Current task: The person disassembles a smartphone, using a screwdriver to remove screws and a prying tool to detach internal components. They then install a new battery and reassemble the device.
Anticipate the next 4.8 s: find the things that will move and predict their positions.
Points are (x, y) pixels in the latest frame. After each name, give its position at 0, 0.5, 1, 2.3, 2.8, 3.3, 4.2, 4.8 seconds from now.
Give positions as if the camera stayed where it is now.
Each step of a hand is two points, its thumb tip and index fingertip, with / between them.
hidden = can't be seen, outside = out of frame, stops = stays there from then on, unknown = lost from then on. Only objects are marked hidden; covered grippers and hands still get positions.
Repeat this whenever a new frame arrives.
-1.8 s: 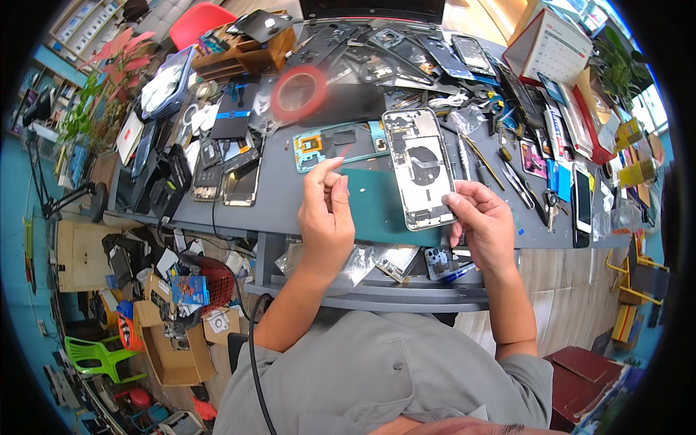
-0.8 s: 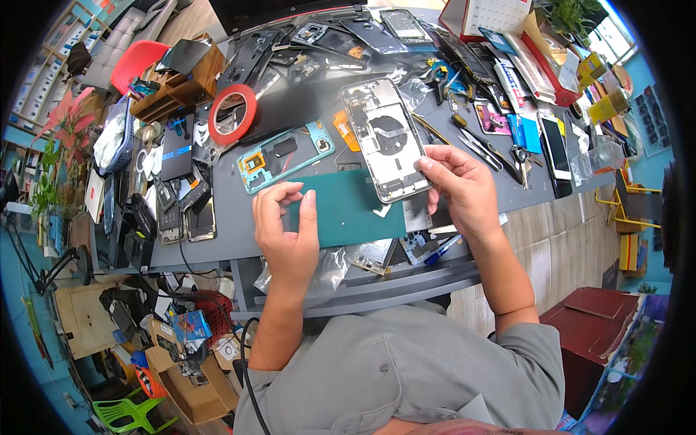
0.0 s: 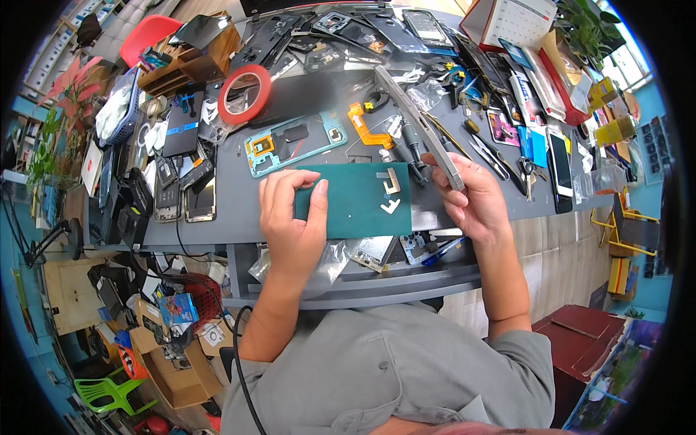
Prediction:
open smartphone chassis: (420, 126) (428, 123) (429, 125) (328, 191) (329, 193) (327, 202) stops
tiny metal wire clip: (359, 157) (359, 157) (359, 157) hidden hidden hidden (317, 171) (300, 160)
left hand: (320, 186)/(313, 180) (321, 183)/(315, 179) (274, 178)/(279, 175) (324, 196)/(332, 195) (319, 198)/(301, 204) (274, 196)/(265, 203) (275, 182)/(269, 180) (267, 184)/(257, 182)
right hand: (448, 159)/(433, 159) (453, 161)/(426, 155) (457, 155)/(442, 150) (398, 152)/(395, 142) (398, 151)/(400, 138) (399, 139)/(397, 129) (323, 176)/(324, 163) (314, 170)/(306, 160)

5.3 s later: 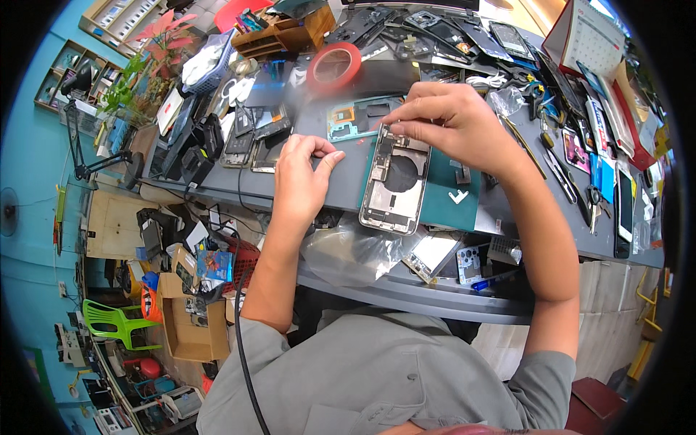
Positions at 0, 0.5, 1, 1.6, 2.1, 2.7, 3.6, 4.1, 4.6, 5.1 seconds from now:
tiny metal wire clip: (385, 125) (377, 124) (379, 127) (412, 88) (399, 103) (409, 94) (418, 94) (413, 95) (409, 101) (396, 116)
left hand: (337, 155)/(327, 151) (326, 155)/(320, 153) (324, 154)/(316, 153) (330, 155)/(322, 150) (323, 153)/(317, 153) (330, 164)/(325, 155) (328, 162)/(324, 153) (326, 159)/(320, 154) (325, 160)/(321, 155) (341, 147)/(340, 143)
right hand: (398, 134)/(392, 122) (390, 135)/(382, 124) (388, 139)/(382, 130) (424, 100)/(417, 90) (410, 115)/(404, 105) (422, 101)/(416, 96) (430, 101)/(422, 94) (426, 101)/(418, 94) (417, 108)/(413, 99) (404, 128)/(396, 113)

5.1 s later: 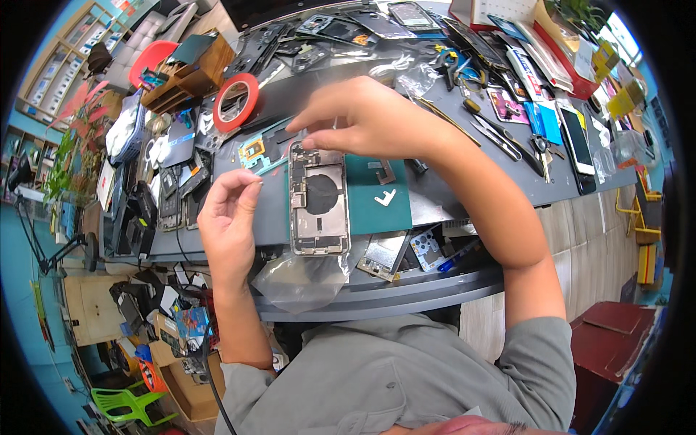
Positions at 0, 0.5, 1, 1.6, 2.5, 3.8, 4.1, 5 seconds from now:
tiny metal wire clip: (298, 137) (295, 136) (296, 142) (294, 151) (297, 152) (299, 150) (297, 152) (292, 163)
small silver metal piece: (261, 182) (285, 156) (291, 163) (295, 162) (296, 160) (297, 160) (297, 162) (295, 167)
left hand: (256, 185)/(255, 181) (276, 157)/(278, 148) (287, 171)/(279, 156) (293, 172)/(288, 162) stops
right hand: (309, 147)/(298, 134) (303, 140)/(294, 132) (303, 143)/(300, 138) (303, 149)/(296, 145) (305, 151)/(299, 145) (308, 148)/(299, 144) (307, 152)/(297, 147) (301, 164)/(294, 157)

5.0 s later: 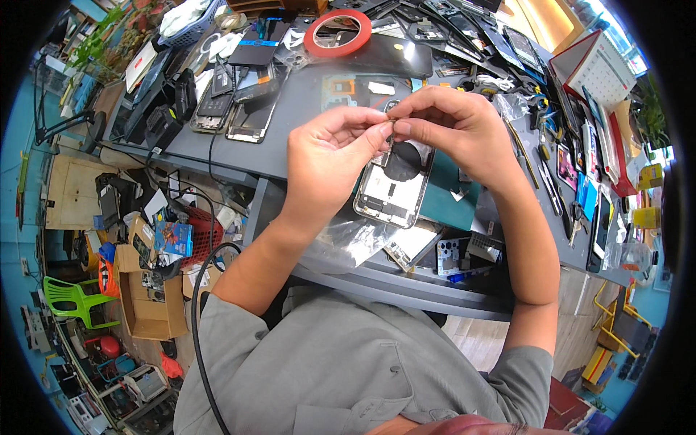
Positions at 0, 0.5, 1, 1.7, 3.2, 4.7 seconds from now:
open smartphone chassis: (396, 170) (396, 170) (409, 165) (398, 140) (405, 148) (399, 168)
tiny metal wire clip: (391, 120) (408, 100) (436, 65) (440, 64) (394, 120) hidden
left hand: (383, 129)/(384, 116) (392, 143)/(374, 114) (417, 199)/(378, 115) (373, 175)/(378, 104) (364, 175)/(398, 143) (398, 187)/(388, 123)
right hand: (402, 125)/(395, 115) (415, 104)/(411, 95) (444, 76)/(436, 63) (447, 75)/(436, 60) (406, 128)/(401, 115) (507, 254)/(513, 248)

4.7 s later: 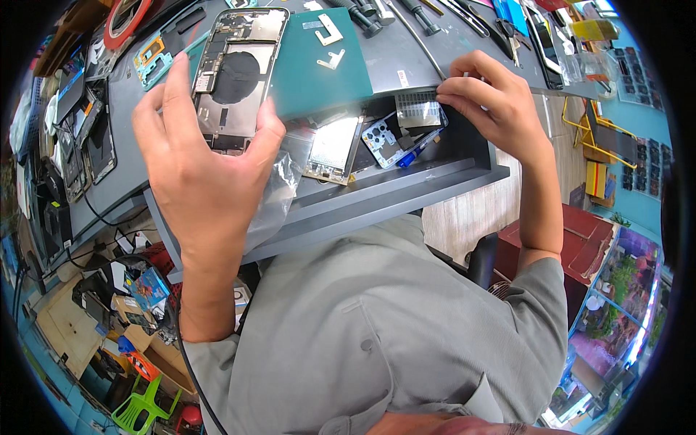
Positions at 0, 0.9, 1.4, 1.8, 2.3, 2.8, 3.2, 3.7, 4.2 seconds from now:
black L-shaped battery: hidden (417, 121) (422, 121) (432, 128) (434, 183) (374, 183) (367, 189) (366, 194) (374, 155)
left hand: (258, 101)/(193, 47) (278, 80)/(195, 29) (269, 75)/(196, 28) (256, 79)/(195, 30) (385, 193)/(391, 130) (362, 185)/(358, 168) (351, 181)/(350, 160) (352, 181)/(353, 165) (315, 176)/(306, 123)
right hand: (448, 103)/(451, 93) (435, 136)/(434, 100) (436, 124)/(443, 101) (454, 133)/(463, 121) (463, 167)/(459, 146) (422, 164)/(406, 145) (399, 167)/(393, 153) (390, 165)/(394, 162) (378, 185)/(344, 142)

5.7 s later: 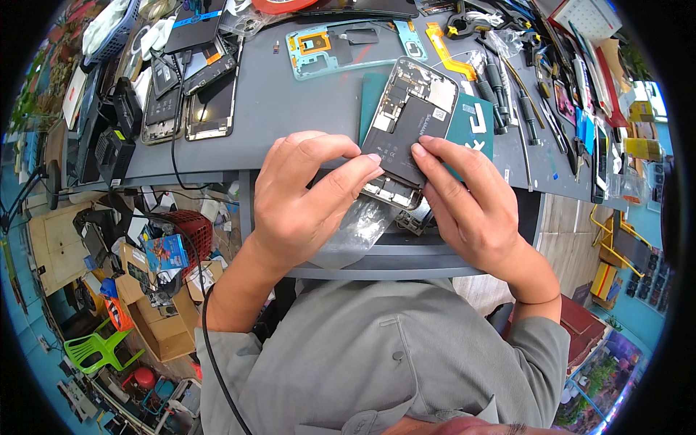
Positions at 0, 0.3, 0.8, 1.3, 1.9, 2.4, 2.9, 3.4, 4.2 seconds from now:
left hand: (364, 175)/(371, 158) (368, 178)/(373, 158) (370, 176)/(377, 158) (371, 174)/(376, 158) (370, 176)/(377, 160) (372, 182)/(383, 162) (371, 180)/(385, 161) (366, 179)/(380, 160) (378, 159)/(386, 137)
right hand: (434, 185)/(422, 147) (429, 189)/(424, 151) (428, 190)/(426, 152) (426, 191)/(423, 156) (425, 190)/(422, 158) (403, 182)/(419, 117) (390, 184)/(405, 103) (381, 195)/(402, 110) (398, 190)/(427, 125)

